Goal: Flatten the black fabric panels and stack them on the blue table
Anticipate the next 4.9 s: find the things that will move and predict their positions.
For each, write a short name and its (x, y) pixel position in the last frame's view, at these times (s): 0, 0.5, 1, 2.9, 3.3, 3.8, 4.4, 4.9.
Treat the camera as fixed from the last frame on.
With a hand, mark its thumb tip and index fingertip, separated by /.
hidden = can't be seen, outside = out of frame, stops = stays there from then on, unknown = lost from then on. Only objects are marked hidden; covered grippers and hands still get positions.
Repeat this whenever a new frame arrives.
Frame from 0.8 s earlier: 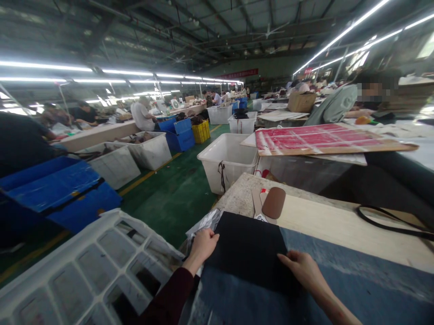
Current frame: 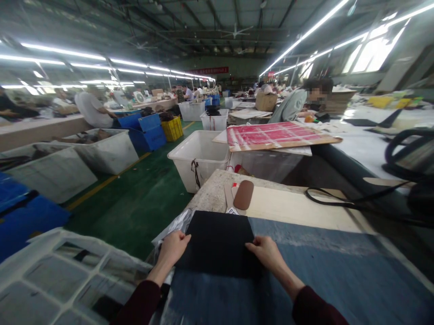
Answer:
black fabric panel: hidden hidden hidden hidden outside outside (221, 270) (219, 247)
left hand: (189, 235)/(186, 244) (189, 236)/(186, 232) (199, 247)/(201, 242) outside outside (197, 320)/outside (189, 248)/(181, 262) (187, 232)/(185, 241)
right hand: (249, 244)/(253, 251) (248, 245)/(253, 249) outside outside outside outside (257, 258)/(267, 271) (249, 245)/(253, 255)

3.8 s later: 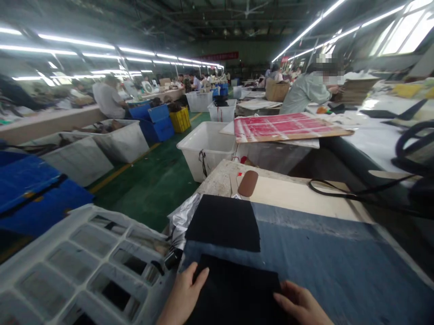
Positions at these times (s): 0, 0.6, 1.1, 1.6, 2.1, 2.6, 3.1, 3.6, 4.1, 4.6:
black fabric panel: (234, 293) (226, 238) (224, 223) (224, 223) (224, 222) (224, 222) (224, 222) (225, 224) (224, 221) (224, 227)
left hand: (206, 271)/(205, 278) (199, 221)/(193, 231) (197, 211)/(196, 217) (198, 210)/(195, 215) (199, 209)/(196, 215) (199, 209)/(197, 216) (198, 210)/(196, 215) (197, 210)/(195, 215) (201, 212)/(202, 212) (210, 239)/(211, 236)
right hand: (276, 298)/(279, 305) (256, 231)/(264, 242) (250, 223)/(253, 232) (250, 223)/(253, 232) (252, 224)/(254, 231) (253, 225)/(255, 231) (252, 225)/(254, 231) (250, 224)/(254, 232) (250, 227)/(254, 229) outside

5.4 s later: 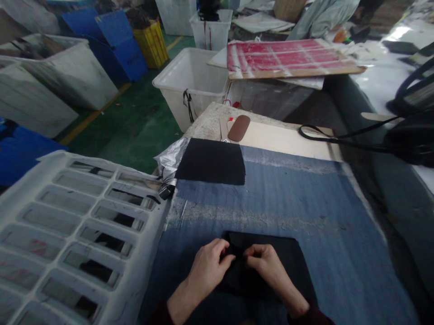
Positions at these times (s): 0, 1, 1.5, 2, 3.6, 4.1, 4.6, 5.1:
black fabric panel: (264, 268) (269, 271) (320, 266) (405, 259) (220, 191) (212, 163) stops
left hand: (228, 255)/(231, 250) (234, 258)/(234, 253) (240, 268)/(242, 259) (262, 285)/(255, 254) (188, 182)/(183, 191) (184, 156)/(183, 162) stops
right hand: (249, 261)/(244, 261) (244, 263)/(247, 271) unknown

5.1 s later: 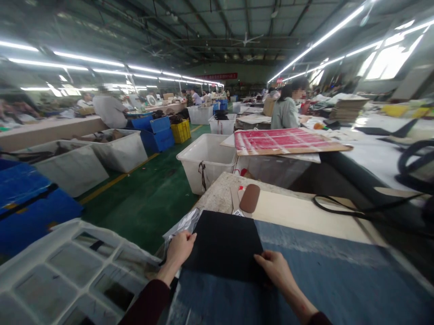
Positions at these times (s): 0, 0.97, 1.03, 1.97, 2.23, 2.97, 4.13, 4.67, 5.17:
left hand: (196, 233)/(194, 240) (195, 234)/(192, 241) (195, 234)/(192, 240) (199, 240)/(204, 239) (200, 242)/(203, 238) outside outside outside outside
right hand: (257, 255)/(261, 266) (256, 255)/(260, 267) (256, 255)/(259, 267) (253, 258)/(259, 266) (264, 282)/(271, 284) outside outside outside unknown

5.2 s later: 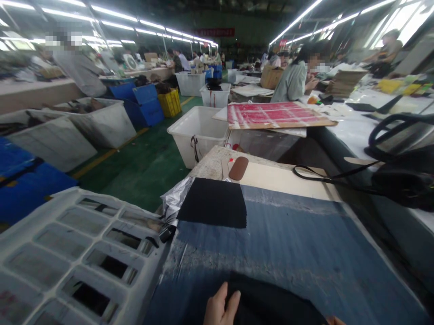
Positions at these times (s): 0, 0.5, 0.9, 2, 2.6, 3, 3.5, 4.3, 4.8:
black fabric panel: (271, 305) (234, 243) (215, 202) (213, 201) (212, 201) (213, 202) (212, 201) (216, 205) (216, 205)
left hand: (239, 290)/(238, 286) (204, 222)/(205, 222) (189, 195)/(187, 201) (188, 194)/(187, 200) (188, 194)/(187, 200) (187, 194)/(186, 199) (187, 194)/(185, 199) (196, 202)/(197, 200) (211, 257)/(214, 256)

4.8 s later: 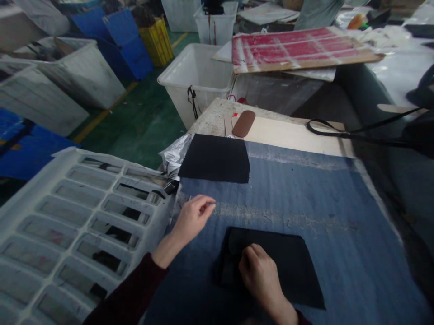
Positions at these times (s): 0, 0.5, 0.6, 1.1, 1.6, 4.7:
black fabric panel: (271, 267) (271, 265) (271, 266) (269, 266) (278, 268) (220, 169)
left hand: (214, 206)/(217, 205) (237, 252)/(241, 250) (241, 252)/(243, 257) (225, 254)/(229, 259) (226, 254)/(236, 254) (191, 157)/(188, 165)
right hand: (248, 259)/(245, 263) (256, 259)/(252, 261) (256, 259)/(252, 260) (273, 253)/(272, 256) (247, 265)/(246, 262) (248, 163)/(243, 168)

